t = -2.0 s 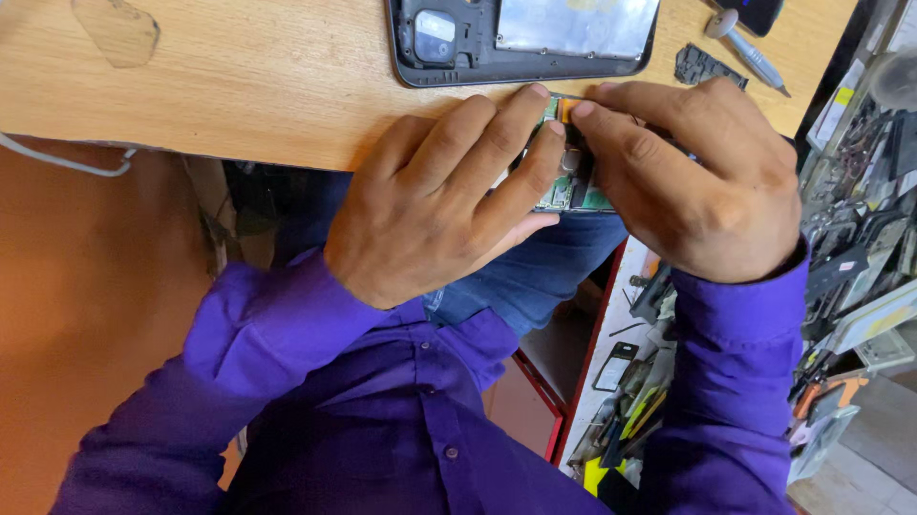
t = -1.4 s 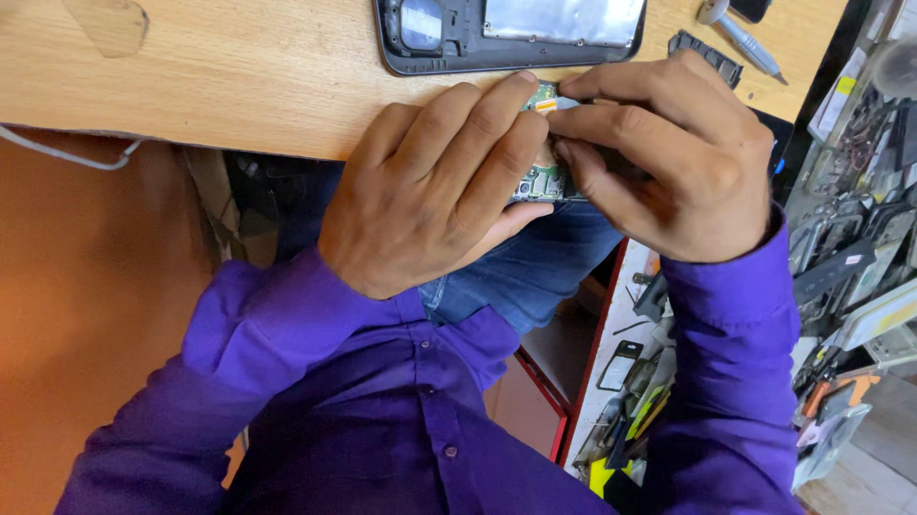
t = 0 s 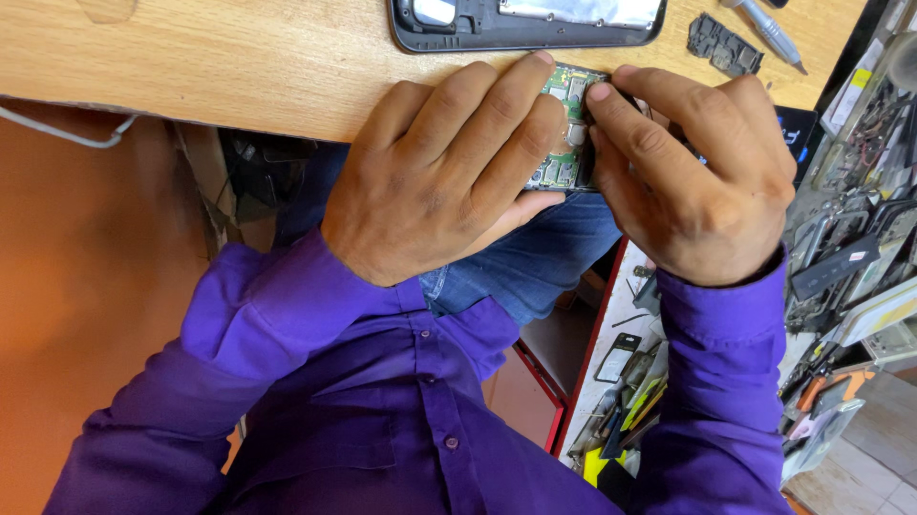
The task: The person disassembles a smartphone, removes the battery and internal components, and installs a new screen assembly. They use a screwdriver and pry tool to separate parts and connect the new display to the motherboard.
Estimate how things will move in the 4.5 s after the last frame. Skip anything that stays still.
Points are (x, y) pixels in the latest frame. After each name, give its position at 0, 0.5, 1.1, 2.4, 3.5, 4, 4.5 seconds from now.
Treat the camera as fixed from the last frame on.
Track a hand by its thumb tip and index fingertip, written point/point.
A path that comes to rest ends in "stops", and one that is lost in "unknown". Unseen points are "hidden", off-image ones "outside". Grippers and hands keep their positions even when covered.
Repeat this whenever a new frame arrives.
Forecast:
open smartphone frame with green circuit boards: (580, 132) (580, 130) (580, 129) (650, 142) (648, 171) (642, 161) (650, 155)
left hand: (528, 196)/(536, 106) (519, 195)/(535, 105) (516, 194)/(540, 100) (520, 165)/(578, 162) (522, 185)/(567, 180) (511, 194)/(574, 174) (537, 179)/(590, 171)
right hand: (631, 140)/(603, 99) (629, 140)/(603, 103) (631, 143)/(602, 117) (667, 219)/(719, 163) (555, 294)/(556, 283) (564, 287)/(567, 279) (568, 270)/(564, 259)

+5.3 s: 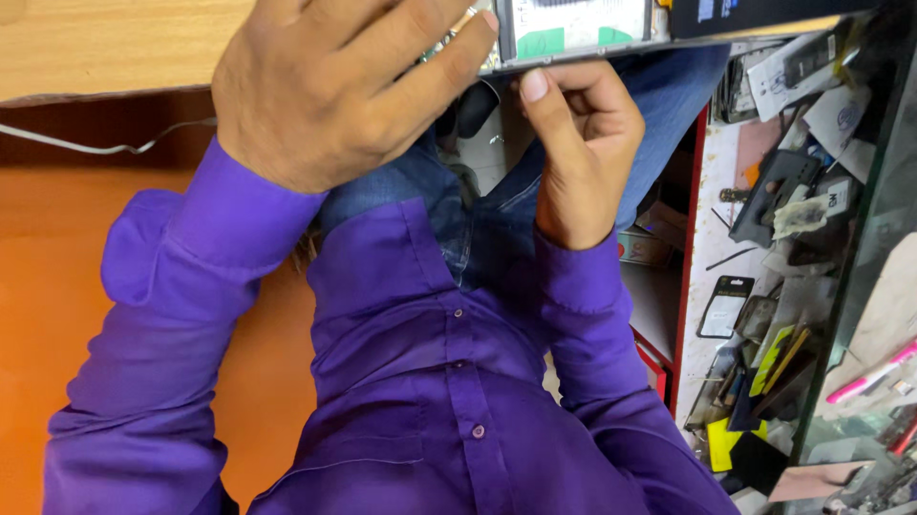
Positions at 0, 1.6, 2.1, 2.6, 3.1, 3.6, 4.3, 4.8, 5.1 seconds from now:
open smartphone frame with green circuit boards: (566, 31) hidden hidden outside outside (497, 12) (488, 14) (466, 27) (459, 31)
right hand: (535, 81)/(535, 85) (569, 75)/(575, 95) (563, 63)/(561, 68) (515, 105)/(517, 102) (483, 125)/(483, 111) (475, 118)/(479, 89) (474, 114)/(482, 80) stops

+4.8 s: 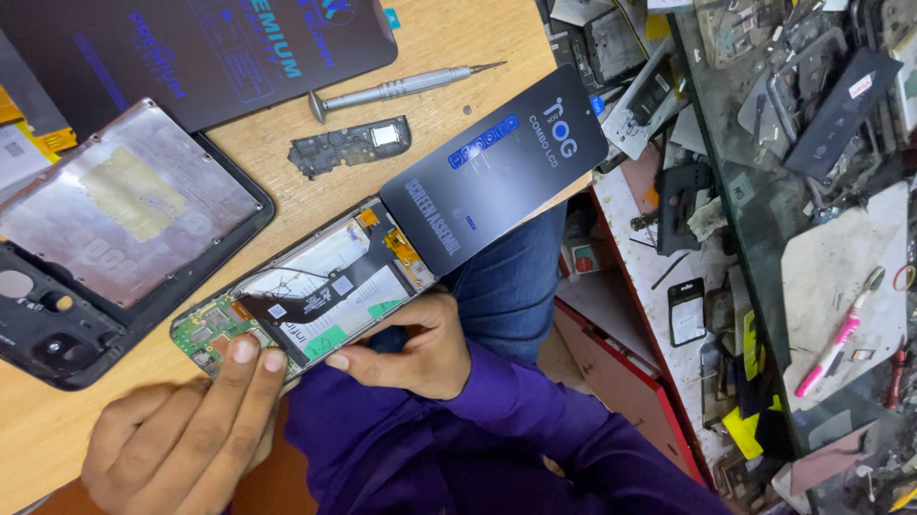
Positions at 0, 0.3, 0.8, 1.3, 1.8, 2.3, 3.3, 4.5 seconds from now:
black replacement LCD screen assembly: (494, 170) (494, 170) (494, 170) (500, 199) (514, 214) (501, 258) (240, 348) (296, 285)
open smartphone frame with green circuit boards: (304, 298) (301, 302) (323, 290) (303, 310) (307, 308) (130, 418) (347, 256) (396, 220)
left hand: (241, 372)/(264, 345) (248, 373)/(262, 349) (289, 370)/(281, 350) (370, 371)/(323, 326) (382, 364)/(329, 316) (451, 393)/(341, 248) (390, 403)/(176, 269) (386, 383)/(213, 250)
right hand: (337, 359)/(330, 337) (337, 361)/(330, 336) (528, 322)/(545, 275) (520, 246)/(493, 138) (526, 262)/(512, 172) (503, 321)/(446, 215) (467, 245)/(404, 184) (434, 193)/(418, 176)

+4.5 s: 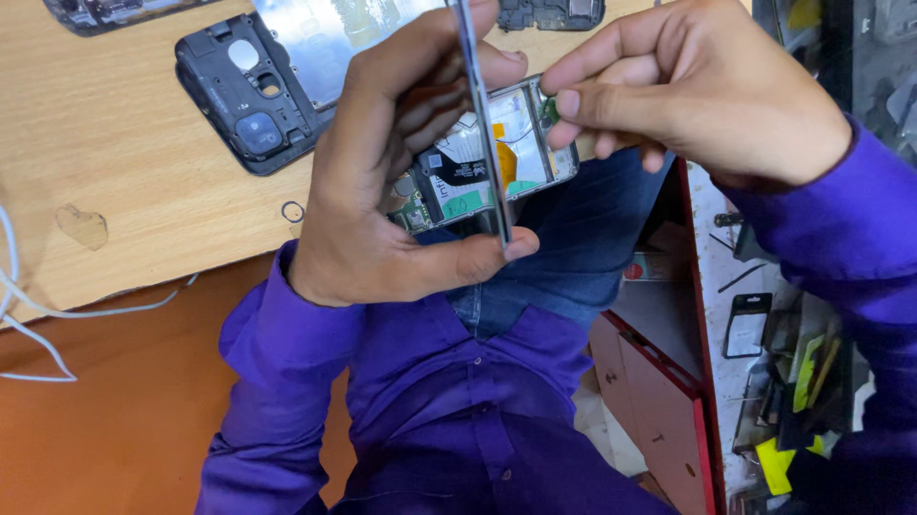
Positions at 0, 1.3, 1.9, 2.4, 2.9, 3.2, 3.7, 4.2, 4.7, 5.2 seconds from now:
black replacement LCD screen assembly: (484, 122) (477, 155) (384, 180) (422, 153) (430, 140) (429, 153) (405, 185) (389, 207) (423, 174) (397, 183)
left hand: (523, 254)/(444, 49) (523, 283)/(444, 66) (515, 280)/(422, 80) (532, 241)/(487, 58) (541, 225)/(518, 40) (536, 225)/(506, 54) (526, 232)/(496, 57) (521, 245)/(478, 68) (535, 227)/(489, 65) (520, 227)/(462, 77)
right hand: (581, 101)/(559, 88) (574, 129)/(559, 90) (573, 145)/(545, 108) (573, 117)/(577, 79) (596, 110)/(595, 95) (593, 111)/(589, 101) (589, 106)/(596, 93) (543, 36)/(525, 38) (596, 23)/(557, 25) (550, 86)/(543, 73)

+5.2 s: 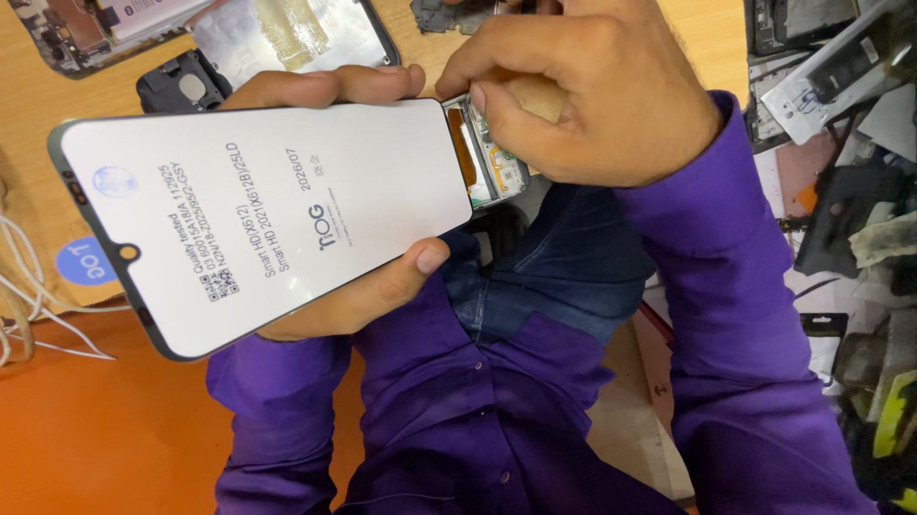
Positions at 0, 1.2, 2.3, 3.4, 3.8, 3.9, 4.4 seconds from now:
black replacement LCD screen assembly: (272, 215) (330, 213) (336, 210) (316, 206) (313, 197) (315, 198) (330, 200)
left hand: (439, 245)/(324, 111) (491, 239)/(368, 108) (486, 234)/(367, 107) (475, 237)/(349, 97) (473, 237)/(353, 86) (477, 237)/(354, 87) (474, 238)/(366, 91)
right hand: (483, 95)/(470, 85) (489, 99)/(479, 82) (479, 96)/(478, 77) (472, 102)/(458, 79) (478, 99)/(464, 77) (478, 100)/(462, 77) (483, 96)/(458, 70)

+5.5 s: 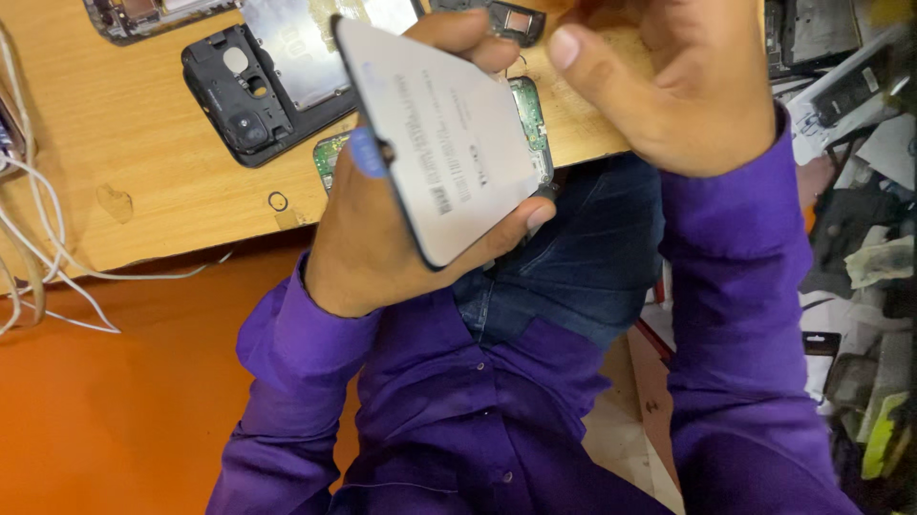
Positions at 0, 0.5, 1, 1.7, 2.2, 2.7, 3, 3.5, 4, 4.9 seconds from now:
black replacement LCD screen assembly: (441, 140) (670, 67) (656, 86) (582, 111) (504, 144) (416, 171) (406, 197) (507, 184) (470, 197) (434, 198)
open smartphone frame with green circuit boards: (523, 132) (523, 132) (402, 176) (395, 166) (429, 173) stops
left hand: (533, 215)/(453, 57) (543, 218)/(446, 43) (414, 236)/(380, 183) (419, 228)/(372, 179) (463, 239)/(371, 95) (479, 237)/(387, 106) (481, 243)/(396, 110) (488, 242)/(435, 85) (528, 225)/(449, 70) (529, 225)/(443, 81)
right hand: (557, 66)/outside (659, 176)/(707, 83) (632, 178)/(734, 86) (537, 186)/(656, 103) (456, 256)/(501, 177) (558, 167)/(568, 149) (503, 195)/(504, 161) (516, 195)/(526, 144) (530, 158)/(522, 124) (531, 146)/(530, 128)

